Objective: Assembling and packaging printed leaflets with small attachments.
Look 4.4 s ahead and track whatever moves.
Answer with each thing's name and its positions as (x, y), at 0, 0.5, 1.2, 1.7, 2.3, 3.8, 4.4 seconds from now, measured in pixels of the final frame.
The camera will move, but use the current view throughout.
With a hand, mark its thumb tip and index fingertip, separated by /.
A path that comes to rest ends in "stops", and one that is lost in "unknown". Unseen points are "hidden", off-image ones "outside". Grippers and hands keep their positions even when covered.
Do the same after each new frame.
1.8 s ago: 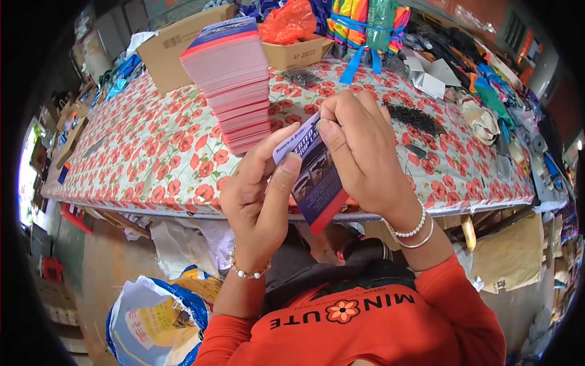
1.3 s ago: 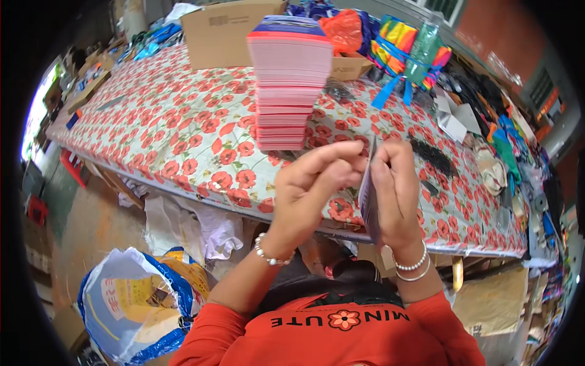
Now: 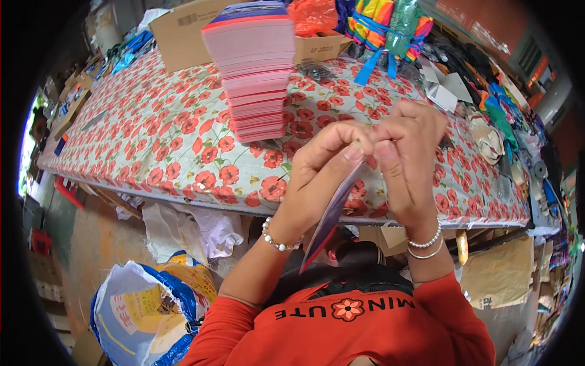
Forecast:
blue and red printed leaflet: (331, 215) (359, 221) (351, 212) (366, 215) (356, 220) hidden hidden
small black string fastener: (368, 141) (373, 148) (371, 150) (364, 171) (363, 179) hidden hidden
left hand: (354, 149)/(367, 149) (354, 155)/(363, 146) (345, 153)/(351, 138) (343, 178)/(354, 157) (349, 187)/(345, 122) (122, 334)/(119, 325) (116, 283)/(108, 266)
right hand: (373, 147)/(373, 136) (380, 147)/(369, 135) (373, 157)/(370, 146) (361, 178)/(361, 166) (358, 184)/(360, 174) (368, 359)/outside (301, 224)/(294, 218)

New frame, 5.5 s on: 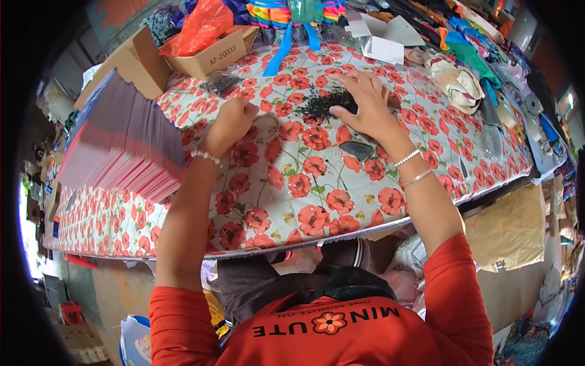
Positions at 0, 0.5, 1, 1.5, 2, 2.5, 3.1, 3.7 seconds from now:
blue and red printed leaflet: (75, 127) (75, 127) (75, 127) (119, 77) (102, 78) hidden (218, 224) (222, 229)
left hand: (256, 113)/(252, 116) (240, 120)/(243, 128) (41, 130)/(45, 117) (87, 69)/(90, 74) (62, 71)/(67, 70) unknown
right hand: (339, 106)/(335, 84) (252, 96)/(246, 66) (214, 157)/(203, 141) (247, 168)/(247, 166) (244, 161)/(246, 160) (213, 181)/(217, 178) (183, 185)/(183, 176) (184, 175)/(186, 168)

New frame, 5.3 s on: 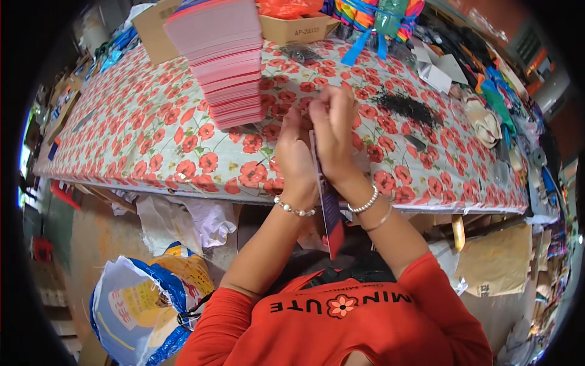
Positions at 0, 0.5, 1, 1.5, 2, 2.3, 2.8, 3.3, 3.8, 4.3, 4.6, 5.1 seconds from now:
blue and red printed leaflet: (327, 199) (305, 229) (326, 234) (339, 211) (335, 202) (325, 206) (337, 191) (335, 200) (342, 203) (336, 205) (182, 251) hidden
small black string fastener: hidden hidden hidden hidden (336, 131) (335, 138) (340, 142) (345, 156) (342, 165) (340, 167) hidden hidden
left hand: (307, 114)/(312, 105) (297, 126)/(308, 123) (311, 131)/(326, 124) (317, 131)/(332, 125) (334, 154)/(336, 146) (329, 154)/(331, 146) (312, 144)/(310, 130) (330, 166)/(323, 116) (330, 172)/(329, 116) (332, 169)/(322, 131) (98, 251)/(88, 218) (129, 308)/(124, 301)
right hand: (317, 106)/(318, 101) (319, 164)/(309, 151) (319, 169)/(316, 161) (324, 151)/(326, 145) (341, 133)/(334, 127) (344, 139)/(330, 135) (346, 144)/(341, 137) (345, 159)/(342, 147) (339, 173)/(334, 159) (343, 172)/(335, 158) (317, 156)/(294, 131) (261, 162)/(250, 160)

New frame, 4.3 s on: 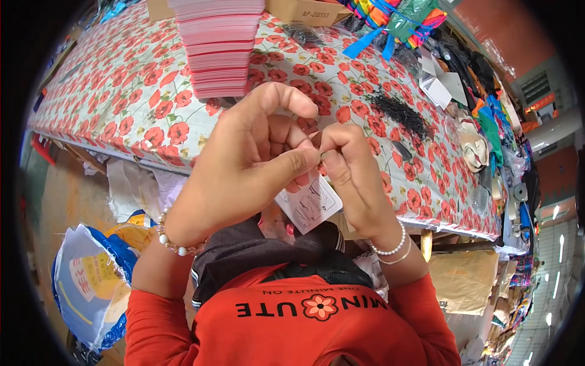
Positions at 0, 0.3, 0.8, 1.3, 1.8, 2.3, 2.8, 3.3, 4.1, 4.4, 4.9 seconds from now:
blue and red printed leaflet: (308, 201) (133, 228) hidden hidden hidden hidden hidden hidden hidden hidden hidden
tall stack of red-edged leaflets: (218, 46) (218, 46) (218, 46) (270, 11) (237, 7) (239, 10) (243, 15) (240, 24) (197, 21) stops
left hand: (312, 160)/(309, 114) (52, 219)/(45, 180) (86, 276)/(83, 268) unknown
right hand: (323, 165)/(317, 148) (297, 142)/(277, 108) (233, 137)/(221, 133) outside outside outside outside (274, 25)/(253, 25) (276, 16)/(249, 27) (257, 20)/(240, 25) outside

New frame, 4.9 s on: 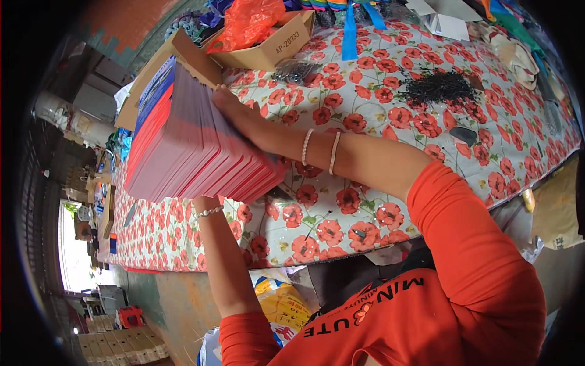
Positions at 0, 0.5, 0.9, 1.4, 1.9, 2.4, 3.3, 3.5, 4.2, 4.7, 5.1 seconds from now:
blue and red printed leaflet: (154, 102) (155, 97) (153, 92) (175, 98) (145, 114) (159, 95) hidden (368, 216) (380, 178) (384, 269) (377, 265)
tall stack of red-edged leaflets: (199, 142) (197, 136) (196, 136) (217, 130) (207, 135) (207, 143) stops
left hand: (179, 171)/(187, 155) (209, 158)/(217, 145) (215, 158)/(210, 150) (193, 157)/(195, 143) (167, 113)/(129, 103) (106, 98)/(126, 92) unknown
right hand: (220, 91)/(208, 105) (254, 101)/(241, 109) (236, 112)/(228, 127) (233, 96)/(217, 99) (162, 62)/(167, 55) (224, 13)/(202, 21) (454, 81)/(434, 79) (461, 75)/(447, 69) (360, 82)/(364, 80) (395, 193)/(393, 189) (398, 185)/(391, 171)

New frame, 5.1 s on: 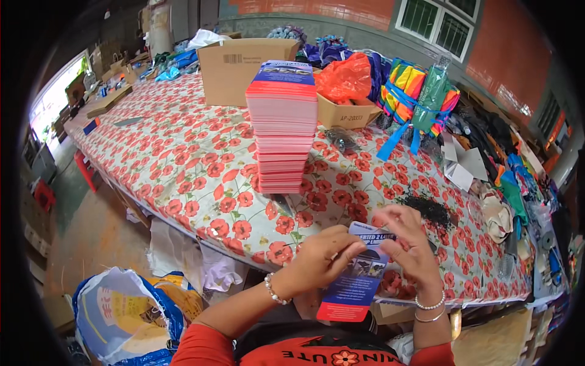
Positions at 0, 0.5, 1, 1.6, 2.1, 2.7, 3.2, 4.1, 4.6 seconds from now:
blue and red printed leaflet: (356, 273) (344, 273) (348, 274) (345, 276) (348, 272) (344, 272) (358, 277) (398, 278) (375, 291)
small black string fastener: hidden hidden hidden hidden hidden (363, 238) (381, 237) (417, 232) (398, 227)
left hand: (359, 247)/(361, 244) (338, 246)/(329, 208) (345, 264)/(343, 236) (339, 258)/(341, 240) (347, 261)/(354, 247) (342, 265)/(353, 252) (348, 257)/(353, 233) (401, 252)/(407, 241) (382, 235)/(391, 231)
right hand: (385, 236)/(383, 227) (413, 234)/(403, 229) (374, 242)/(375, 239) (382, 242)/(384, 243) (378, 241)/(379, 243) (373, 248)/(374, 248) (368, 250)/(368, 248) (420, 243)/(425, 226) (402, 247)/(406, 231)

